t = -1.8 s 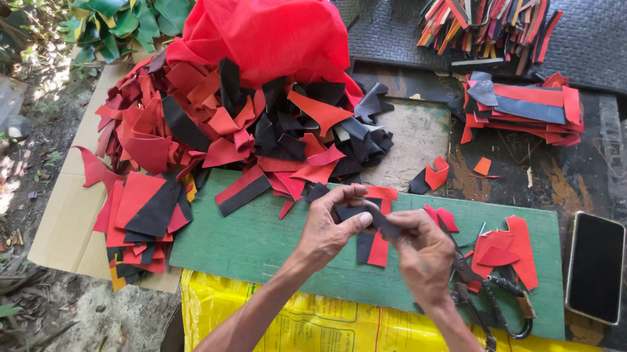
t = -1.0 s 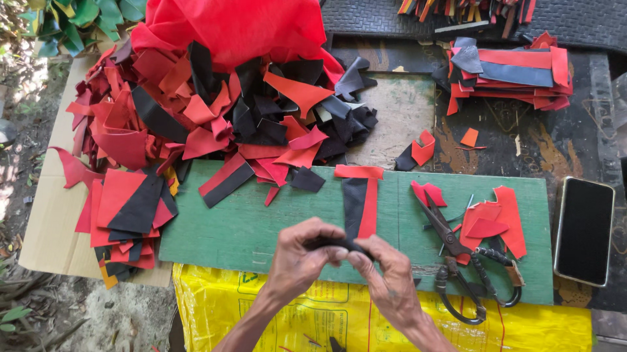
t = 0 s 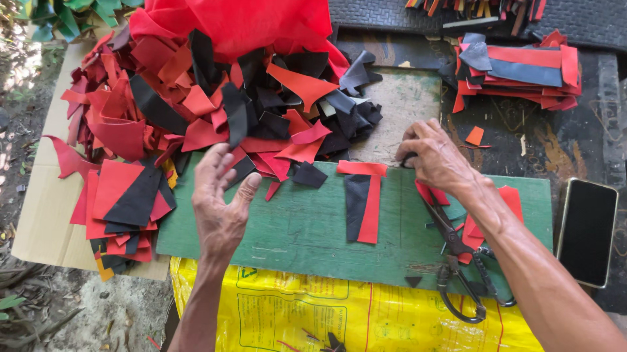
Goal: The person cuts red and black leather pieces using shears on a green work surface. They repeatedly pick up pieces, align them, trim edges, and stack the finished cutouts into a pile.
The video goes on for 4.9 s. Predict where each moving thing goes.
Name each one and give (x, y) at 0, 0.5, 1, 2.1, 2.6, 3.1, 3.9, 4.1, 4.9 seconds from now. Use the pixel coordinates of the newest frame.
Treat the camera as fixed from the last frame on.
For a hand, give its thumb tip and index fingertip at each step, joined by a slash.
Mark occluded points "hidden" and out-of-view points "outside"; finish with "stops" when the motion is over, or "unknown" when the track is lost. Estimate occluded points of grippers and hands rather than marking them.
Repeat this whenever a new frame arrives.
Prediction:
short black leather piece: (408, 159) (408, 178) (368, 269) (354, 286) (350, 261) (345, 259) (348, 258) (351, 259) (307, 148)
left hand: (259, 177)/(223, 145) (346, 214)/(343, 193) (365, 270)/(367, 262) (334, 281)/(334, 273) (332, 254)/(332, 254) (327, 249)/(326, 253) unknown
right hand: (410, 166)/(399, 159) (431, 162)/(436, 153) (381, 255)/(385, 249) (365, 295)/(368, 282) (366, 276)/(367, 260) (365, 276)/(366, 263) (368, 274)/(369, 262) (378, 269)/(375, 256) (386, 248)/(384, 241)

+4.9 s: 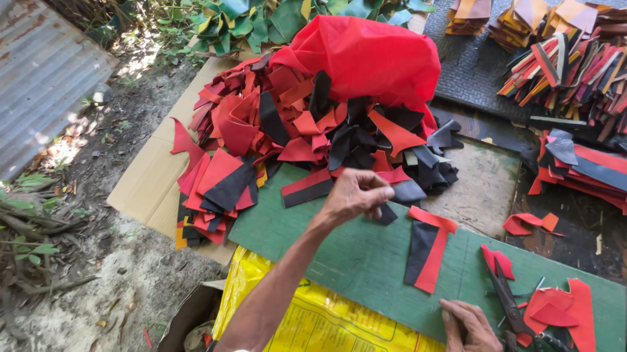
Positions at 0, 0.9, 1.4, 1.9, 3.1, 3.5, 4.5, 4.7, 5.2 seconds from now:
tapered black leather piece: hidden hidden hidden hidden hidden hidden (319, 104) (346, 106) (426, 221)
bunch of red and black leather scraps: hidden hidden hidden hidden (315, 104) (337, 87) (356, 80) stops
left hand: (390, 192)/(385, 189) (350, 156)/(355, 127) (362, 137)/(357, 130) (360, 111)/(357, 104) (311, 133)/(325, 114) (316, 92)/(315, 87) (306, 108)/(302, 108) (320, 107)/(327, 115) (390, 216)/(398, 226)
right hand: (446, 309)/(447, 302) (445, 310)/(444, 305) (444, 310)/(443, 303) (446, 311)/(445, 303) (448, 304)/(446, 300) (450, 304)/(447, 300) (447, 308)/(445, 303) (444, 310)/(444, 302) (445, 266)/(442, 245)

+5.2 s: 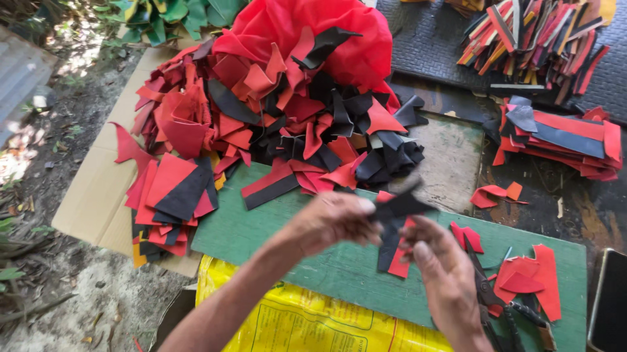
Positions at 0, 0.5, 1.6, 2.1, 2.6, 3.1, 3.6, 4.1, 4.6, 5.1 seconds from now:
tapered black leather piece: (400, 206) (420, 251) (417, 314) (411, 322) (386, 287) (387, 282) (387, 281) (384, 279) (360, 287) (379, 298)
left hand: (363, 204)/(372, 213) (393, 258)/(402, 255) (403, 295)/(397, 276) (398, 329)/(397, 320) (378, 280)/(372, 270) (378, 273)/(372, 263) (377, 272)/(370, 261) (376, 274)/(370, 262) (357, 285)/(354, 272) (375, 297)/(372, 282)
right hand: (422, 251)/(418, 229) (434, 247)/(429, 241) (408, 325)/(409, 314) (423, 317)/(423, 310) (418, 305)/(422, 298) (423, 298)/(424, 290) (421, 297)/(422, 281) (418, 296)/(420, 280) (433, 278)/(433, 267) (405, 314)/(409, 289)

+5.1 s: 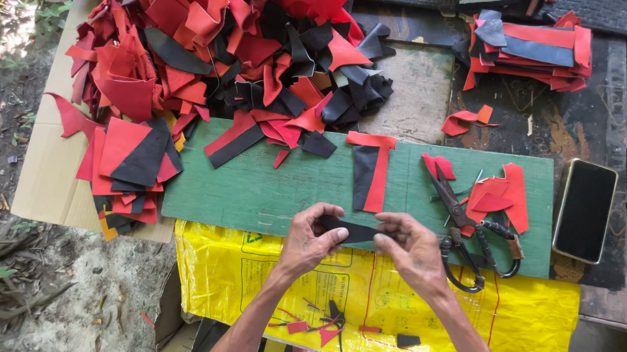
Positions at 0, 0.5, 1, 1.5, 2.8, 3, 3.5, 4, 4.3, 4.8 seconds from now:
tapered black leather piece: (351, 232) (374, 263) (383, 267) (376, 250) (336, 179) (325, 168) (327, 123) (333, 126) (332, 130) (328, 133)
left hand: (345, 231)/(341, 217) (362, 268)/(366, 248) (384, 276)/(384, 265) (372, 251)/(362, 252) (295, 188)/(299, 176) (286, 176)/(285, 161) (217, 68)/(208, 48) (178, 29)/(176, 24) (223, 91)/(212, 80) (231, 74)/(231, 75)
right hand: (377, 241)/(379, 217) (401, 257)/(402, 236) (394, 265)/(390, 247) (390, 252)/(384, 245) (321, 183)/(325, 173) (304, 173)/(308, 164) (314, 109)/(321, 101) (322, 113)/(330, 105) (323, 117)/(329, 110) (319, 121)/(325, 113)

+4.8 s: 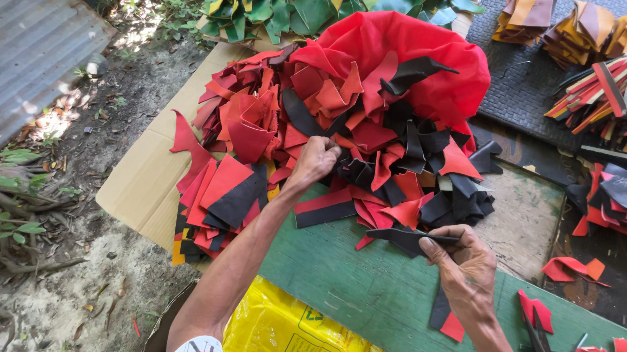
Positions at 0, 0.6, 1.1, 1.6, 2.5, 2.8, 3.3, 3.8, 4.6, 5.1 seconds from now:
tapered black leather piece: (409, 239) (425, 236) (476, 216) (424, 192) stops
narrow black leather strip: hidden (374, 101) (408, 160) (464, 338) (412, 348) (415, 344) (418, 346) (419, 345) (423, 349) (427, 351)
left hand: (339, 153)/(336, 152) (361, 130)/(355, 113) (394, 175)/(401, 163) (435, 345)/(441, 329) (394, 341)/(397, 325) (397, 342)/(404, 326) (397, 347)/(403, 327) (397, 346)/(403, 327) (409, 343)/(404, 330) (415, 344)/(412, 333)
right hand: (424, 244)/(432, 237) (442, 241)/(449, 235) (470, 218)/(506, 183) outside/(488, 339) outside outside outside outside stops

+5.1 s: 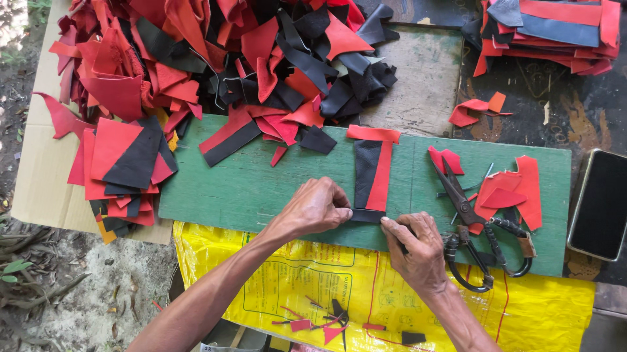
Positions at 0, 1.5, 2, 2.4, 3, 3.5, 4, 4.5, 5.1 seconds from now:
narrow black leather strip: (359, 215) (358, 208) (361, 204) (377, 224) (379, 222) (368, 227) (354, 232) (305, 209) (284, 216)
large metal shears: (469, 216) (482, 244) (411, 317) (378, 310) (372, 299) (371, 290) (361, 298) (366, 294) (469, 228)
left hand: (347, 214)/(345, 207) (345, 211)/(343, 208) (350, 208)/(349, 205) (365, 225)/(364, 221) (367, 226)/(366, 222) (357, 240)/(359, 223) (345, 245)/(347, 227) (311, 218)/(310, 199) (357, 237)/(358, 225)
right hand: (385, 228)/(386, 220) (511, 276)/(511, 248) (393, 329)/(404, 332) (369, 310)/(370, 307) (363, 293)/(371, 297) (366, 292)/(371, 298) (358, 302)/(361, 308) (361, 300)/(370, 306) (462, 253)/(495, 227)

